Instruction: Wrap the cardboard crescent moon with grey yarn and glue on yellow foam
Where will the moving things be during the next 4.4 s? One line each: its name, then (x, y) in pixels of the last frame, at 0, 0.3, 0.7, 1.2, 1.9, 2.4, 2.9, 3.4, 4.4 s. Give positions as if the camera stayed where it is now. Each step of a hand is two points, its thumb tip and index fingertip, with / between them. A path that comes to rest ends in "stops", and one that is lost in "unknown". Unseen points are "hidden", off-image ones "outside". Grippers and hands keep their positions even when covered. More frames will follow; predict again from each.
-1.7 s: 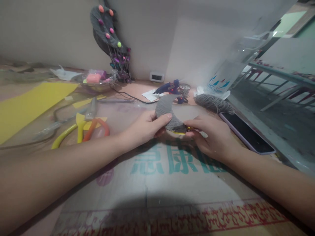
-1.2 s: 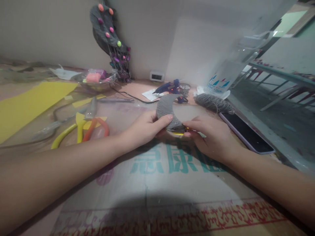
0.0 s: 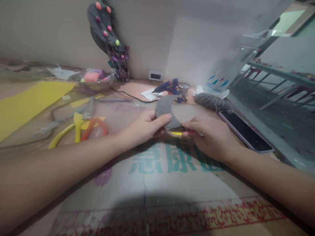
grey yarn-wrapped crescent moon with yellow foam tip: (163, 112) (163, 110) (164, 112) (165, 112) (162, 107) (165, 104) (165, 105) (165, 103) (164, 101)
small metal thread snips: (183, 129) (187, 128) (184, 128) (184, 131) (199, 121) (202, 120) (210, 115) (209, 116) (207, 117)
left hand: (172, 116)/(163, 130) (172, 115)/(162, 130) (172, 117)/(162, 131) (173, 117)/(164, 131) (171, 111)/(164, 123) (175, 122)/(171, 126) (170, 110)/(165, 121) (173, 115)/(166, 126) (172, 113)/(165, 124)
right hand: (184, 130)/(180, 127) (185, 130)/(181, 126) (184, 131)/(180, 126) (184, 131)/(179, 128) (184, 118)/(186, 124) (185, 117)/(190, 127) (191, 112)/(185, 113) (187, 114)/(195, 126) (191, 112)/(191, 120)

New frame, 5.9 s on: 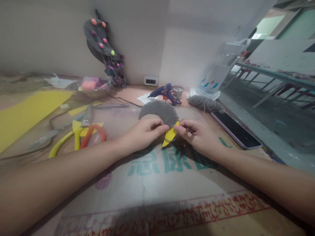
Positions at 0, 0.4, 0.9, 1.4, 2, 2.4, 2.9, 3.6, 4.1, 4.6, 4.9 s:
grey yarn-wrapped crescent moon with yellow foam tip: (160, 109) (160, 109) (154, 115) (152, 114) stops
small metal thread snips: (191, 130) (192, 127) (188, 132) (178, 136) (173, 132) (173, 133) stops
left hand: (170, 127)/(161, 136) (169, 129)/(165, 137) (169, 122)/(162, 136) (165, 121)/(158, 135) stops
right hand: (173, 127)/(175, 135) (174, 124)/(176, 133) (168, 133)/(177, 141) (178, 135)/(174, 124) (175, 135)/(170, 128) stops

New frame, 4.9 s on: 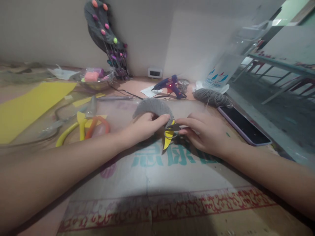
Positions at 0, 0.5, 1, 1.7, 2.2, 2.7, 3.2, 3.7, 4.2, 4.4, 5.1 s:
grey yarn-wrapped crescent moon with yellow foam tip: (156, 106) (156, 106) (157, 106) (157, 106) (155, 105) (160, 103) (163, 103) (164, 99) (156, 103) stops
small metal thread snips: (178, 128) (188, 121) (179, 126) (178, 127) (184, 117) (191, 127) (194, 119) (196, 116) (188, 123) (179, 125) (179, 125)
left hand: (170, 115)/(160, 129) (170, 113)/(163, 128) (170, 114)/(164, 129) (171, 114)/(161, 129) (171, 113)/(163, 128) (175, 113)/(161, 130) (176, 122)/(165, 131) (175, 119)/(167, 130) (168, 110)/(162, 124) (167, 109)/(161, 125) (168, 111)/(164, 123)
right hand: (181, 129)/(176, 123) (186, 124)/(181, 120) (181, 128)/(177, 122) (180, 128)/(177, 124) (186, 122)/(182, 117) (178, 127)/(179, 130) (179, 120)/(183, 128) (181, 117)/(183, 126) (180, 128)/(179, 122) (181, 127)/(177, 122) (178, 128)/(176, 123)

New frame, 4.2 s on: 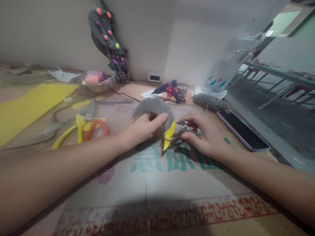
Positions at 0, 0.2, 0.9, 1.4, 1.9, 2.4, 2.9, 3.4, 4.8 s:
grey yarn-wrapped crescent moon with yellow foam tip: (156, 107) (156, 106) (156, 107) (157, 108) (157, 107) (161, 108) (165, 106) (166, 105) (162, 108)
small metal thread snips: (188, 127) (179, 129) (179, 129) (179, 130) (180, 127) (184, 128) (187, 129) (188, 127) (192, 126)
left hand: (168, 115)/(161, 128) (167, 114)/(160, 129) (168, 116)/(163, 127) (169, 117)/(164, 128) (167, 116)/(162, 129) (171, 116)/(165, 127) (176, 119)/(172, 135) (174, 120)/(164, 131) (174, 120)/(170, 127)
right hand: (180, 132)/(178, 126) (181, 132)/(177, 127) (177, 133)/(175, 127) (177, 132)/(175, 129) (181, 130)/(179, 127) (178, 131)/(179, 131) (182, 131)/(180, 133) (185, 130)/(182, 132) (179, 132)/(181, 136)

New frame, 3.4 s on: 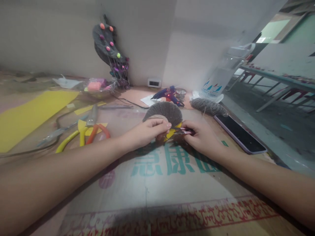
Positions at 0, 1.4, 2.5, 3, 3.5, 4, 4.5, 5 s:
grey yarn-wrapped crescent moon with yellow foam tip: (165, 110) (161, 114) (161, 113) (159, 116) stops
left hand: (172, 124)/(164, 135) (172, 125)/(169, 132) (175, 133)/(170, 137) (174, 134)/(171, 135) (172, 128)/(169, 138) (171, 124)/(168, 134) (172, 129)/(173, 131) (172, 125)/(165, 137)
right hand: (184, 134)/(180, 136) (177, 136)/(180, 140) (176, 135)/(181, 138) (174, 137)/(181, 141) (174, 137)/(180, 141) (174, 137)/(180, 140) (170, 140)/(174, 140) (174, 137)/(174, 137)

